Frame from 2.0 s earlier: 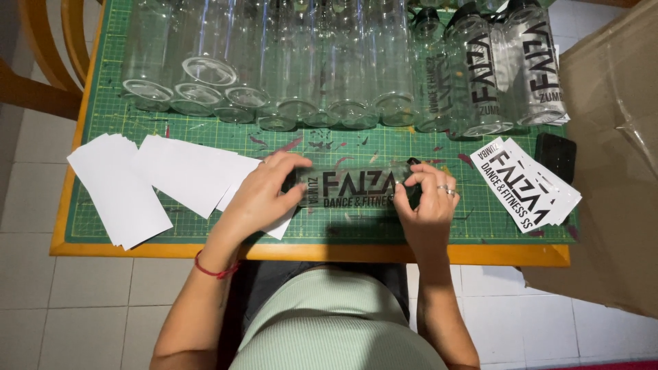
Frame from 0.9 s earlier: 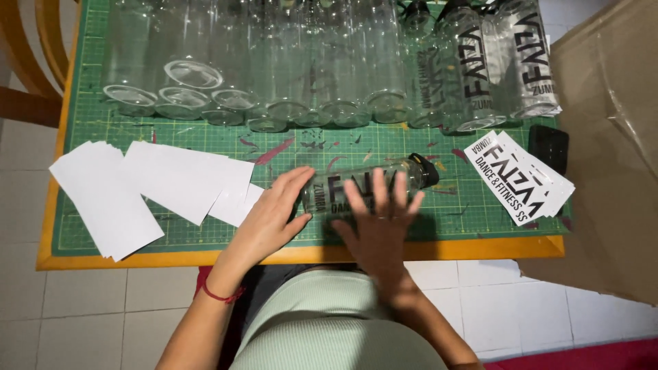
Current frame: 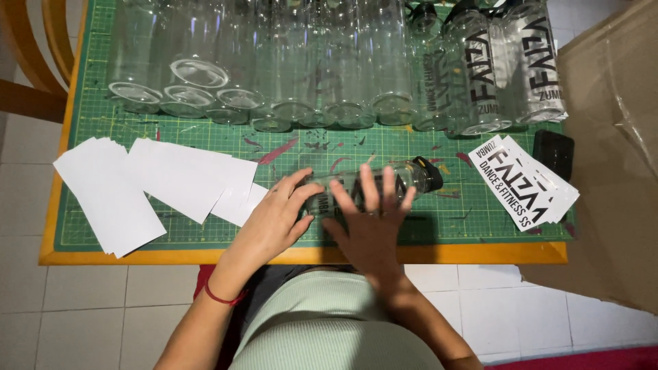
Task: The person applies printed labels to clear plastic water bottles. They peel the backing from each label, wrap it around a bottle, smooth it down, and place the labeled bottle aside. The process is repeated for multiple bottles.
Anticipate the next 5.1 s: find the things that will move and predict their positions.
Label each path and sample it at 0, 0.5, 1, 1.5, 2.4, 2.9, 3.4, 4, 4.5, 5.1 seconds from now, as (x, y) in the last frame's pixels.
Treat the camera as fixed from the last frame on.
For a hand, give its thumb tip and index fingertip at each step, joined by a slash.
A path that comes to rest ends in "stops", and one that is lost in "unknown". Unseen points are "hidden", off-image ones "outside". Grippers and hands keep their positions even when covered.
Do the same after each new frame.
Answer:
left hand: (308, 219)/(321, 186) (308, 221)/(321, 180) (309, 220)/(319, 174) (310, 219)/(321, 171) (308, 218)/(318, 171) (308, 217)/(316, 170) (309, 217)/(316, 169) (309, 216)/(315, 168) (311, 215)/(316, 168) (340, 197)/(345, 165)
right hand: (323, 219)/(331, 183) (373, 206)/(391, 170) (383, 200)/(403, 165) (333, 220)/(346, 178) (309, 243)/(316, 203) (378, 215)/(404, 181) (313, 242)/(323, 198) (352, 228)/(378, 188) (322, 240)/(324, 199) (346, 206)/(364, 161)

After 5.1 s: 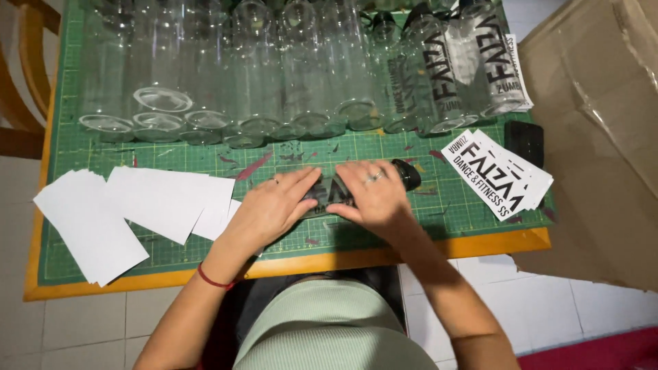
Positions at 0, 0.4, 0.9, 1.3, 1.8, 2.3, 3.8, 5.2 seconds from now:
clear bottle with FAIZA label: (344, 189) (342, 196) (327, 200) (304, 192) (301, 184) (342, 139) (474, 49) (471, 49)
clear bottle with black cap: (347, 60) (347, 60) (347, 60) (347, 60) (347, 60) (347, 60) (347, 60) (368, 74)
left hand: (315, 204)/(318, 172) (305, 227)/(318, 179) (285, 248)/(288, 189) (268, 258)/(260, 196) (269, 251)/(261, 192) (322, 220)/(310, 168) (331, 254)/(333, 214) (337, 237)/(327, 185)
right hand: (324, 212)/(336, 167) (371, 210)/(370, 165) (402, 198)/(413, 152) (407, 137)/(391, 99) (401, 122)/(393, 94) (384, 190)/(397, 159) (454, 93)/(494, 57) (351, 148)/(378, 122)

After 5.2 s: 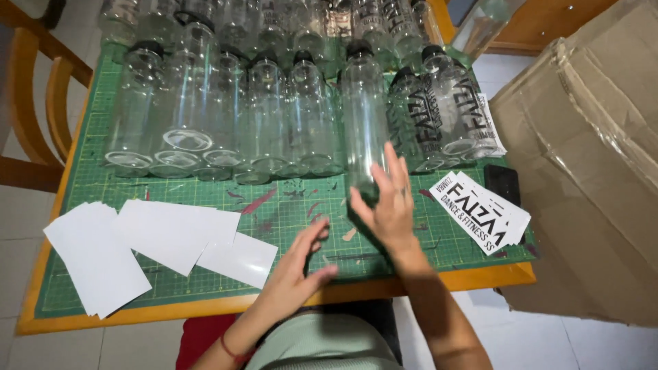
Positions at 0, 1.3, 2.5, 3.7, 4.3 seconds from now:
clear bottle with black cap: (365, 123) (330, 244) (325, 246) stops
clear bottle with black cap: (191, 87) (73, 106) (76, 110) (262, 74) (350, 107)
clear bottle with black cap: (137, 108) (137, 108) (137, 108) (78, 118) (76, 117)
left hand: (339, 267)/(329, 219) (27, 81)/(47, 96) (42, 103)/(65, 114) (69, 120)/(51, 110) (73, 120)/(52, 111)
right hand: (349, 186)/(373, 163) (332, 270)/(337, 239) (155, 227)/(134, 210) (263, 142)/(305, 100) (368, 150)/(351, 139)

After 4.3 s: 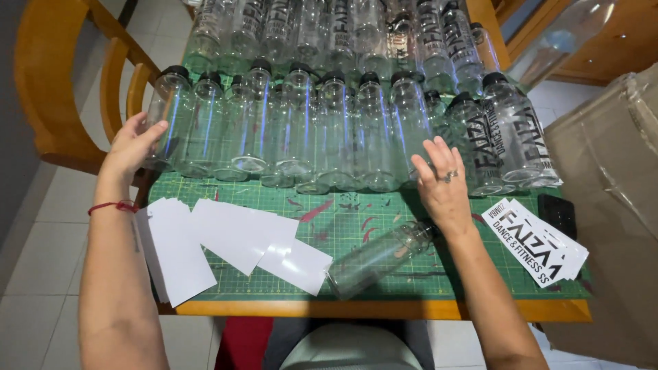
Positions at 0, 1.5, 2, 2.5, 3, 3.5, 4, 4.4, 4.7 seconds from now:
clear bottle with black cap: (378, 260) (378, 260) (378, 260) (378, 260) (393, 255) (401, 247) (402, 246) (405, 248) (410, 248)
clear bottle with black cap: (164, 118) (206, 116) (207, 115) (215, 116) stops
printed FAIZA label: (525, 243) (525, 243) (525, 243) (525, 243) (514, 236) (494, 244) (493, 246) (492, 250) (491, 243)
left hand: (165, 121)/(144, 112) (217, 113)/(193, 109) (184, 99)/(183, 107) (213, 173)/(209, 146) (353, 285)/(358, 242) (354, 274)/(363, 229) (350, 269)/(358, 230) stops
right hand: (428, 172)/(415, 160) (417, 191)/(421, 160) (427, 202)/(440, 171) (462, 249)/(468, 228) (506, 256)/(526, 242) (486, 264)/(500, 252) (484, 269)/(513, 247) (502, 260)/(512, 251) (517, 252)/(514, 248)

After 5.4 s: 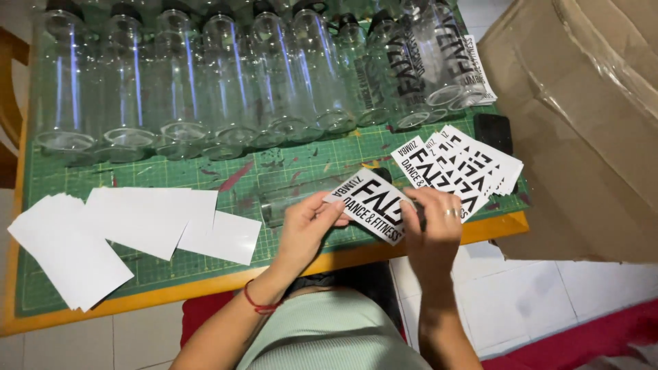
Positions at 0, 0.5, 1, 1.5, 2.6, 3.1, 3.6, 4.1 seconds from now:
left hand: (341, 204)/(346, 194) (365, 222)/(372, 194) (364, 248)/(370, 204) (369, 249)/(369, 201) (368, 252)/(369, 203) (365, 250)/(367, 201) (363, 251)/(367, 202) (358, 249)/(368, 203)
right hand: (407, 199)/(406, 193) (361, 212)/(363, 201) (365, 212)/(366, 206) (366, 211)/(370, 208) (368, 210)/(369, 204) stops

